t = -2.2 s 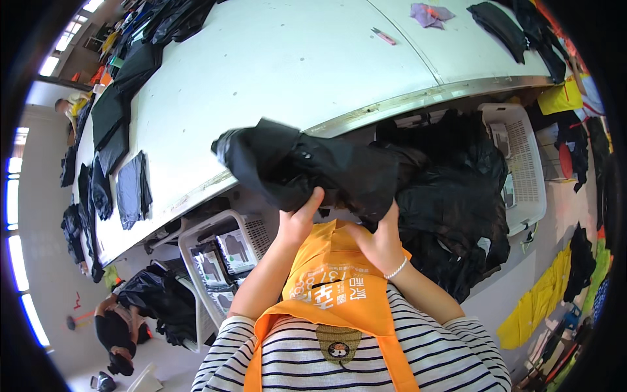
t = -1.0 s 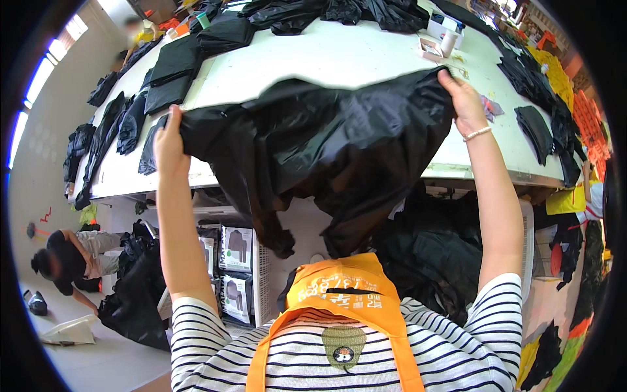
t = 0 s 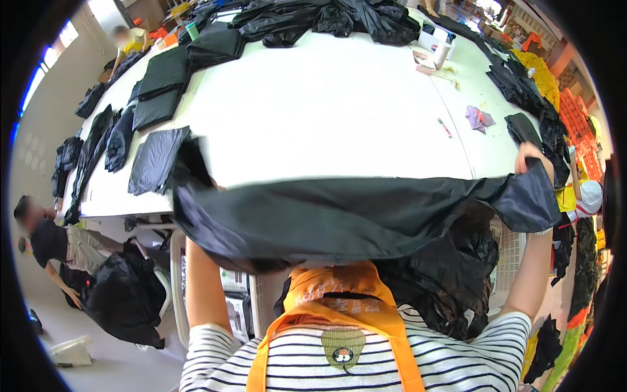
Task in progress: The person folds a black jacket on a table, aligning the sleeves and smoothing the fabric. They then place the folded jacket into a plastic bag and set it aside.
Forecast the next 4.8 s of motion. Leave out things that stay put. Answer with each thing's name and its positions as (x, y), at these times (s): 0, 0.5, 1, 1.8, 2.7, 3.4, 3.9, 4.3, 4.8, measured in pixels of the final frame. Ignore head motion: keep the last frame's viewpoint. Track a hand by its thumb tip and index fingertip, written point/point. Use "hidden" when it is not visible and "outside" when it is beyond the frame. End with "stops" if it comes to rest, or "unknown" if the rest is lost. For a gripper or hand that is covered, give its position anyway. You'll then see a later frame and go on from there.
black jacket: (343, 218) (317, 95) (333, 138) (323, 130) (336, 122) (340, 123) (347, 122) (351, 121) (337, 125)
pink thread snips: (445, 127) (445, 127) (445, 127) (445, 127) (445, 127) (433, 118) (397, 107) (392, 101) (404, 110)
left hand: (169, 182)/(169, 176) (164, 65)/(161, 42) (269, 101)/(264, 100) (312, 109)/(308, 98) (335, 115)/(332, 121) (385, 107)/(380, 100) (384, 109)/(383, 110) (383, 105)/(383, 108) (323, 134)/(321, 128)
right hand: (516, 164)/(519, 164) (479, 54)/(480, 56) (387, 96)/(388, 96) (331, 133)/(330, 117) (333, 133)/(336, 139) (432, 126)/(433, 123) (394, 115)/(399, 113) (389, 110)/(394, 107) (395, 119)/(391, 120)

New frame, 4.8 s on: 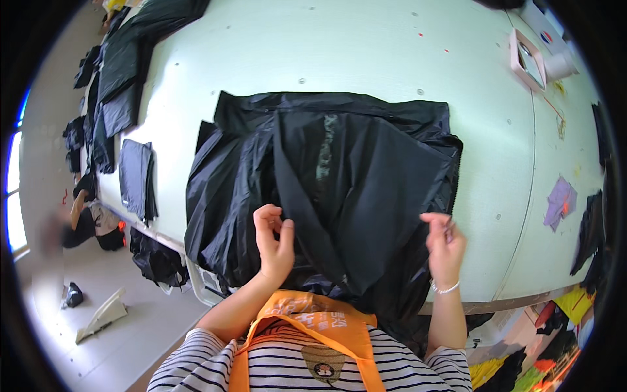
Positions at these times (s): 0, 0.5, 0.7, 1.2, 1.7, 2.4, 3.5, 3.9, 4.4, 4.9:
black jacket: (321, 196) (274, 209) (282, 211) (290, 215) (289, 217) (291, 208) (259, 207) (243, 201) stops
pink thread snips: (449, 227) (325, 252) (399, 255) (429, 258) (413, 257) (436, 239) (240, 146) (205, 128) (219, 131) (206, 138)
left hand: (291, 220)/(287, 211) (327, 231)/(352, 235) (306, 230)/(330, 226) (296, 223)/(302, 212) (281, 178)/(302, 185) (250, 195)/(241, 169) (222, 142)/(225, 133) (230, 137)/(225, 123) (229, 135)/(227, 133) (235, 140)/(231, 135)
right hand: (428, 222)/(421, 218) (323, 246)/(319, 236) (391, 236)/(384, 225) (406, 243)/(423, 229) (410, 245)/(410, 252) (426, 236)/(432, 228) (255, 148)/(265, 143) (228, 132)/(233, 134) (248, 128)/(261, 131) (240, 134)/(255, 137)

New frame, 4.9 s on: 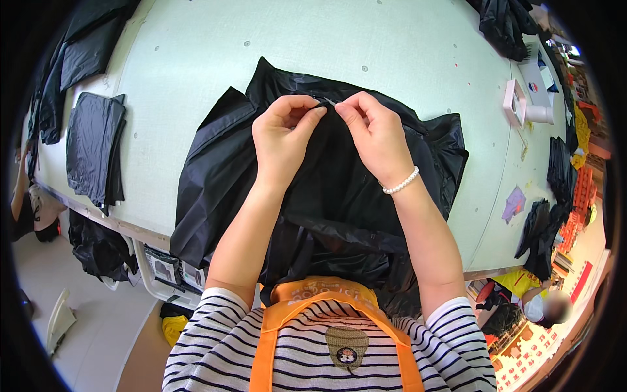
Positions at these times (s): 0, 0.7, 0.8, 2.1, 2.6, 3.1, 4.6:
black jacket: (323, 181) (324, 184) (325, 184) (354, 212) (342, 207) (342, 196) (345, 194)
pink thread snips: (333, 103) (342, 110) (352, 106) (471, 219) stops
left hand: (320, 112)/(315, 104) (315, 121)/(321, 117) (310, 119)/(315, 113) (286, 174)/(270, 173) (286, 143)/(270, 136) (351, 230)/(361, 199) (353, 176)/(355, 166)
right hand: (338, 108)/(347, 116) (357, 113)/(365, 112) (364, 112)/(372, 111) (444, 201)/(456, 195) (346, 238)/(348, 229) (418, 194)/(432, 182) (358, 191)/(359, 187)

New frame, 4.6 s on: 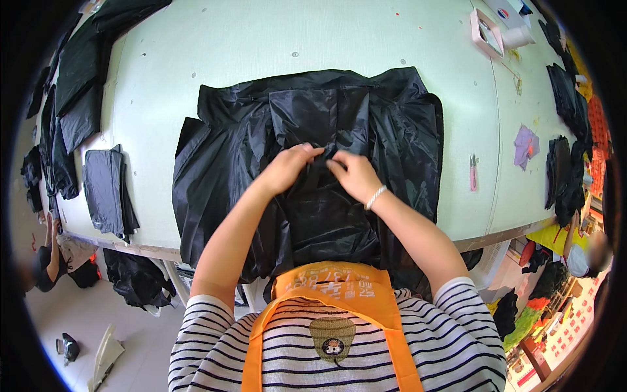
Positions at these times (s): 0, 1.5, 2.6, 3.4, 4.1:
left hand: (313, 157)/(316, 147) (315, 158)/(314, 149) (308, 121)/(307, 108) (282, 82)/(282, 78) (332, 108)/(334, 78)
right hand: (327, 171)/(330, 166) (324, 160)/(327, 155) (324, 126)/(326, 118) (323, 117)/(319, 107) (339, 75)/(341, 69)

